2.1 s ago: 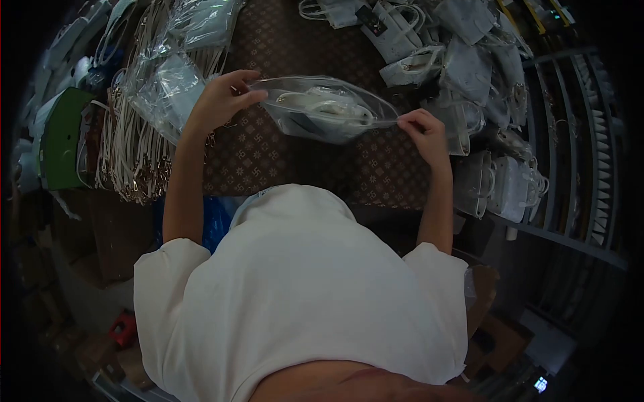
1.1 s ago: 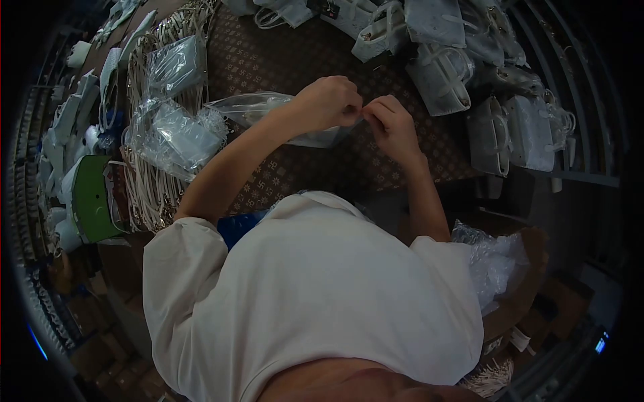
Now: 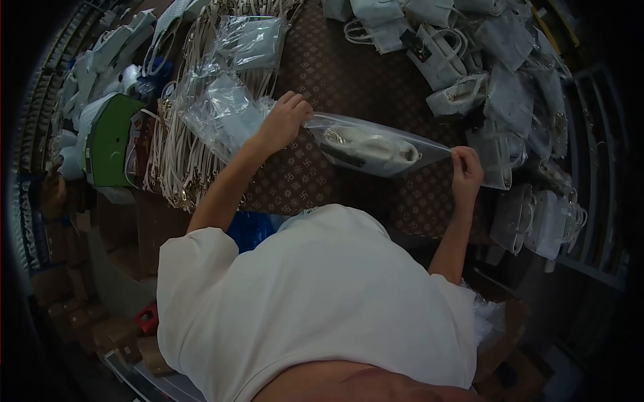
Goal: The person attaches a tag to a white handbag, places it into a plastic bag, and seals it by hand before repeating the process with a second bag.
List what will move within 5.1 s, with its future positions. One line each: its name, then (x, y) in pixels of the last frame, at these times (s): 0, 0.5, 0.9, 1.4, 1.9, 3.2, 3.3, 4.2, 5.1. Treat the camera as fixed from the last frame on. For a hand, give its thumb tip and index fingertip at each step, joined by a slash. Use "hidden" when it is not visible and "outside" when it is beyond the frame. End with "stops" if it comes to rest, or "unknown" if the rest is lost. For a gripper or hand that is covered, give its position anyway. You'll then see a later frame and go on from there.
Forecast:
white handbag: (370, 151) (374, 151) (347, 87) (213, 39) stops
clear plastic zip bag: (374, 146) (382, 148) (333, 72) (211, 42) stops
clear plastic zip bag: hidden hidden hidden hidden (225, 112) (351, 141) (347, 140) (340, 138) (369, 147)
left hand: (305, 116)/(305, 113) (336, 150)/(343, 120) (301, 62)/(305, 63) (183, 61)/(184, 70) (248, 126)/(238, 122) (375, 167)/(378, 155) (356, 167)/(355, 149) (326, 135)/(326, 138) (338, 105)/(337, 110)
right hand: (454, 152)/(454, 153) (458, 140)/(455, 140) (446, 159)/(447, 153) (410, 158)/(411, 153) (367, 164)/(367, 159) (389, 143)/(388, 149) (383, 152)/(380, 158) (365, 181)/(366, 184) (374, 189)/(376, 179)

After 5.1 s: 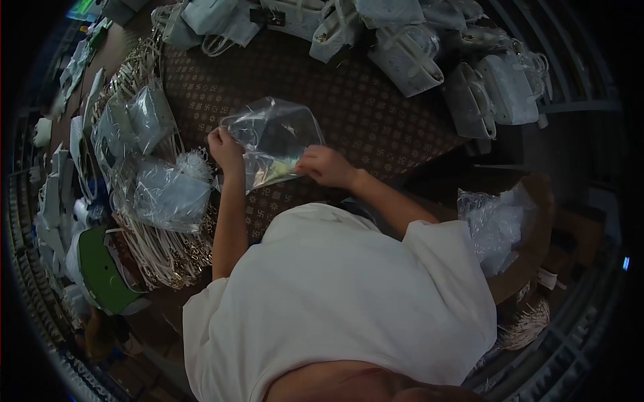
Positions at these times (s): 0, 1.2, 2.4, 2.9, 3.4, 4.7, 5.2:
white handbag: (406, 63) (303, 154) (280, 140) (264, 146) (275, 157) (256, 168) (243, 172)
clear plastic zip bag: (274, 141) (240, 143) (246, 157) (240, 137) (259, 140) (248, 165) (235, 172)
left hand: (225, 126)/(229, 129) (243, 147)/(241, 146) (286, 187)/(282, 186) (272, 189)/(268, 184) (259, 195)/(242, 183) (194, 187)/(189, 177) (318, 141)/(316, 137)
right hand: (302, 174)/(297, 164) (342, 154)/(340, 158) (307, 158)/(305, 151) (304, 177)/(297, 174) (322, 153)/(315, 139) (324, 134)/(322, 131) (333, 135)/(333, 133)

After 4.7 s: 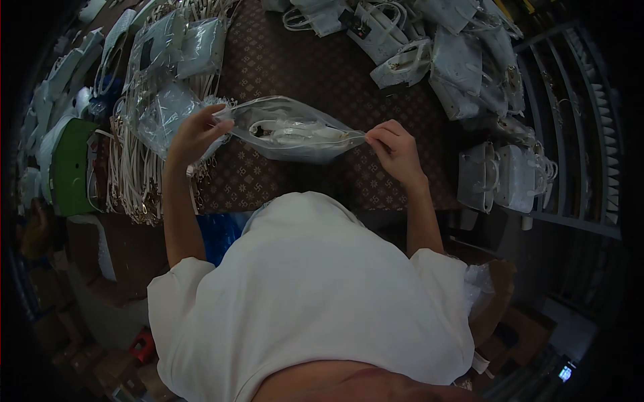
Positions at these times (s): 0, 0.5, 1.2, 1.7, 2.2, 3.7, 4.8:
white handbag: (299, 137) (285, 133) (313, 138) (309, 143) (287, 89) (145, 28) (142, 51)
clear plastic zip bag: (294, 131) (278, 130) (313, 134) (308, 139) (273, 73) (144, 32) (141, 55)
left hand: (228, 124)/(225, 114) (365, 142)/(365, 139) (231, 124)/(230, 121) (235, 125)/(234, 100) (249, 81)/(250, 78) (129, 47)/(134, 47) (208, 135)/(207, 135)
right hand: (371, 140)/(372, 136) (378, 144)/(380, 142) (390, 134)/(390, 131) (388, 143)/(390, 134) (374, 167)/(376, 162) (356, 180)/(357, 181) (343, 181)/(344, 178)

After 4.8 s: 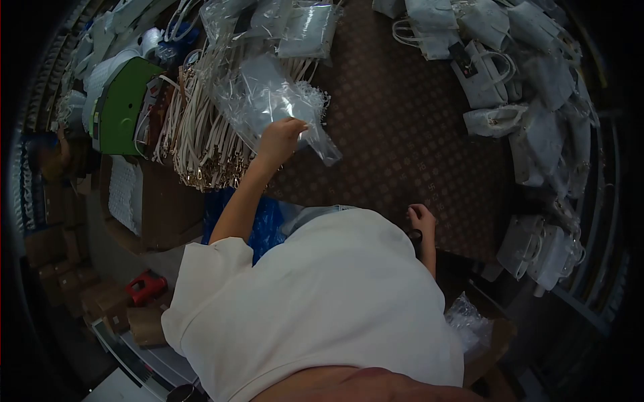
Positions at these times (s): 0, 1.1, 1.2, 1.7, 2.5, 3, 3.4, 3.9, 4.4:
white handbag: (494, 121) (494, 121) (494, 121) (494, 121) (494, 121) (494, 121) (490, 122) (432, 180) (410, 148)
clear plastic zip bag: (297, 121) (387, 149) (386, 152) (388, 143) (400, 160) (397, 127) (393, 135) (388, 128) (396, 106)
white handbag: (542, 139) (542, 139) (542, 139) (542, 139) (542, 139) (542, 139) (542, 139) (522, 206) (493, 248)
left hand: (302, 128)/(300, 127) (376, 178)/(380, 154) (369, 176)/(375, 152) (390, 175)/(388, 171) (371, 144)/(369, 140) (364, 94)/(362, 94) (381, 137)/(379, 134) (384, 128)/(381, 126) (385, 138)/(386, 131)
right hand: (410, 210)/(411, 208) (425, 169)/(422, 171) (417, 180)/(419, 184) (393, 175)/(392, 181) (445, 167)/(453, 164) (468, 160)/(469, 157) (491, 124)/(489, 127) (448, 205)/(445, 197) (422, 169)/(419, 162)

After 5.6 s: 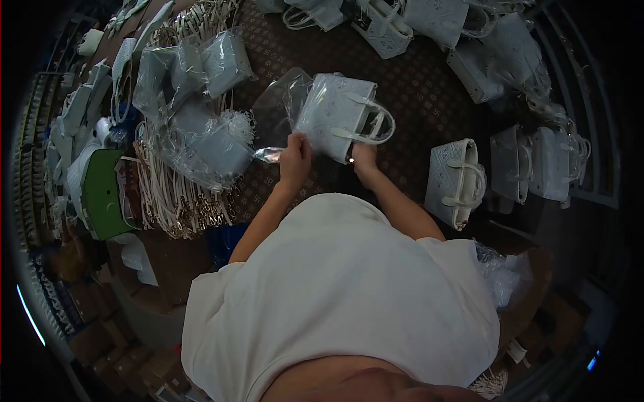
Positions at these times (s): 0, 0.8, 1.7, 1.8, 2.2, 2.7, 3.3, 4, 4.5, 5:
white handbag: (337, 117) (325, 128) (304, 147) (304, 142) (303, 142) (325, 148) (336, 152) (337, 151) (342, 147) (336, 150)
clear plastic zip bag: (290, 111) (299, 118) (298, 136) (299, 134) (299, 134) (329, 139) (343, 146) (341, 146) (345, 144) (340, 147)
left hand: (305, 141)/(301, 137) (305, 172)/(298, 167) (281, 198)/(283, 193) (282, 193)/(283, 188) (275, 180)/(272, 181) (264, 151)/(264, 145) (288, 158)/(291, 146) (292, 172)/(287, 152) (293, 169)/(288, 147) (288, 170)/(286, 150)
right hand: (357, 133)/(356, 128) (380, 115)/(382, 109) (375, 172)/(375, 159) (368, 157)/(368, 132) (357, 139)/(354, 135) (404, 130)/(404, 128) (322, 172)/(325, 152) (339, 185)/(347, 165) (333, 181)/(333, 174) (334, 162)/(331, 155)

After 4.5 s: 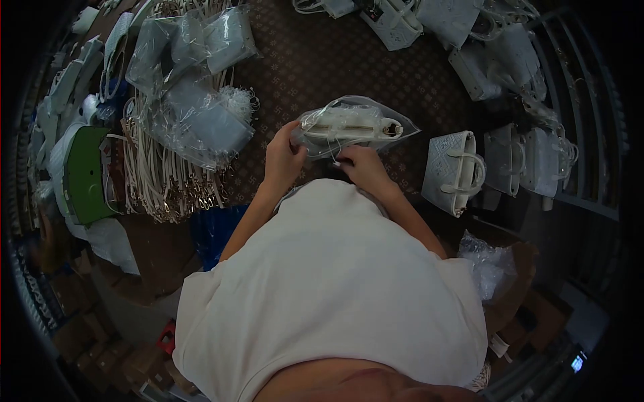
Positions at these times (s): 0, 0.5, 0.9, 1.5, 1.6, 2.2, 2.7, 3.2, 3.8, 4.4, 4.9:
white handbag: (352, 128) (348, 129) (351, 132) (336, 136) (340, 136) (367, 139) (349, 125) (381, 126) (390, 132) (387, 131) (365, 124)
clear plastic zip bag: (355, 125) (351, 126) (357, 127) (338, 131) (340, 131) (382, 133) (341, 123) (385, 123) (327, 105) (332, 102) (361, 120)
left hand: (301, 146)/(297, 123) (294, 148)/(293, 127) (290, 132)/(294, 120) (255, 116)/(263, 111) (262, 123)/(265, 114) (346, 134)/(356, 131) (246, 123)/(248, 121) (393, 121)/(405, 96) (409, 119)/(410, 113) (400, 116)/(403, 111) (273, 111)/(273, 106)
right hand: (340, 161)/(341, 154) (347, 140)/(345, 133) (415, 121)/(420, 108) (411, 134)/(414, 131) (413, 139)/(417, 133) (436, 124)/(436, 123) (409, 122)/(410, 119) (412, 123)/(413, 120) (416, 119)/(417, 117) (419, 118)/(420, 115) (431, 112)/(431, 111)

